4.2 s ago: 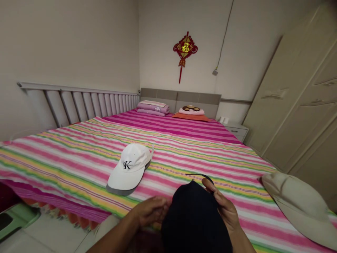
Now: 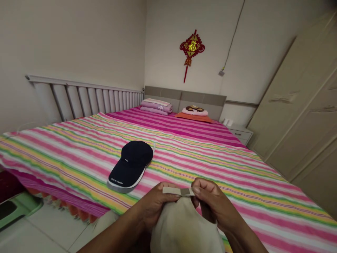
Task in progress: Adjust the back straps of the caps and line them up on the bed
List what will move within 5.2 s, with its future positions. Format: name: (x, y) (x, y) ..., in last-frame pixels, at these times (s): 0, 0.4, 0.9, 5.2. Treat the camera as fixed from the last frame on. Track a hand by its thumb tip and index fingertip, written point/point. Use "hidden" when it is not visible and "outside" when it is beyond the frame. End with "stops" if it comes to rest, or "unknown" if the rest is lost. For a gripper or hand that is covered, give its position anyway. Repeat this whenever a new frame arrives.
beige baseball cap: (184, 228) (183, 229) (177, 227) (131, 157)
left hand: (181, 198)/(184, 196) (178, 195)/(181, 202) (181, 188)/(183, 197) (118, 182)/(129, 172)
right hand: (194, 185)/(196, 198) (189, 185)/(191, 195) (186, 204)/(189, 209) (215, 204)/(216, 204)

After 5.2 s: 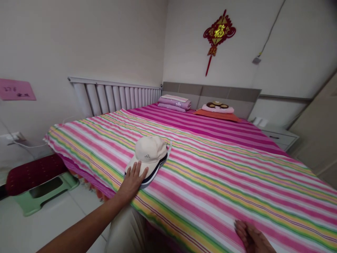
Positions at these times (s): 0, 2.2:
left hand: (135, 177)/(146, 169) (194, 221)/(190, 241)
right hand: (246, 224)/(245, 223) (218, 235)/outside

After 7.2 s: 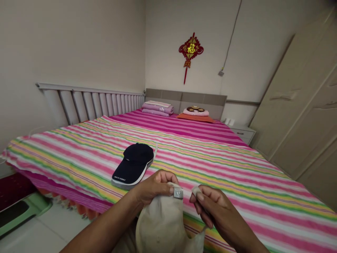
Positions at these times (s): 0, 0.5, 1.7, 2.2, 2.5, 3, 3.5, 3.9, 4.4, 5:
beige baseball cap: (164, 226) (165, 231) (167, 234) (169, 232) (171, 231) (170, 231) (169, 233) (168, 233) (166, 235) (164, 240)
left hand: (176, 191)/(177, 188) (177, 193)/(175, 194) (180, 193)/(174, 195) (182, 194)/(178, 189) (181, 203)/(179, 191) (182, 203)/(181, 194) (181, 205)/(180, 195) (176, 201)/(176, 192) (175, 205)/(175, 194) (171, 207)/(172, 196)
right hand: (195, 190)/(193, 205) (188, 197)/(193, 207) (184, 194)/(189, 202) (185, 193)/(189, 202) (187, 192)/(192, 201) (187, 196)/(189, 204) (185, 196)/(188, 203) (185, 198)/(186, 199) (184, 198)/(185, 203) (183, 202)/(185, 213)

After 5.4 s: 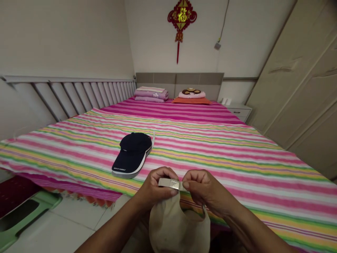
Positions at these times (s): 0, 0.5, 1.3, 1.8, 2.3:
beige baseball cap: (177, 223) (178, 223) (183, 221) (184, 225) (185, 222)
left hand: (176, 194)/(175, 181) (170, 178)/(177, 177) (184, 188)/(180, 181) (186, 192)/(183, 185) (182, 185)/(185, 190)
right hand: (182, 183)/(187, 189) (183, 179)/(186, 185) (187, 178)/(191, 186) (185, 181)/(191, 188) (191, 174)/(201, 192)

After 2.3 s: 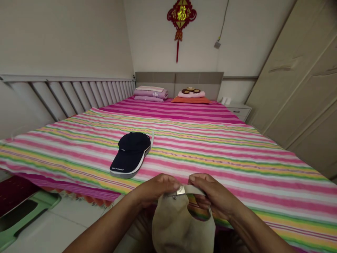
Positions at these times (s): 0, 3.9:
beige baseball cap: (182, 223) (193, 173)
left hand: (179, 185)/(183, 190) (174, 163)/(184, 164)
right hand: (189, 174)/(198, 193) (209, 204)/(198, 186)

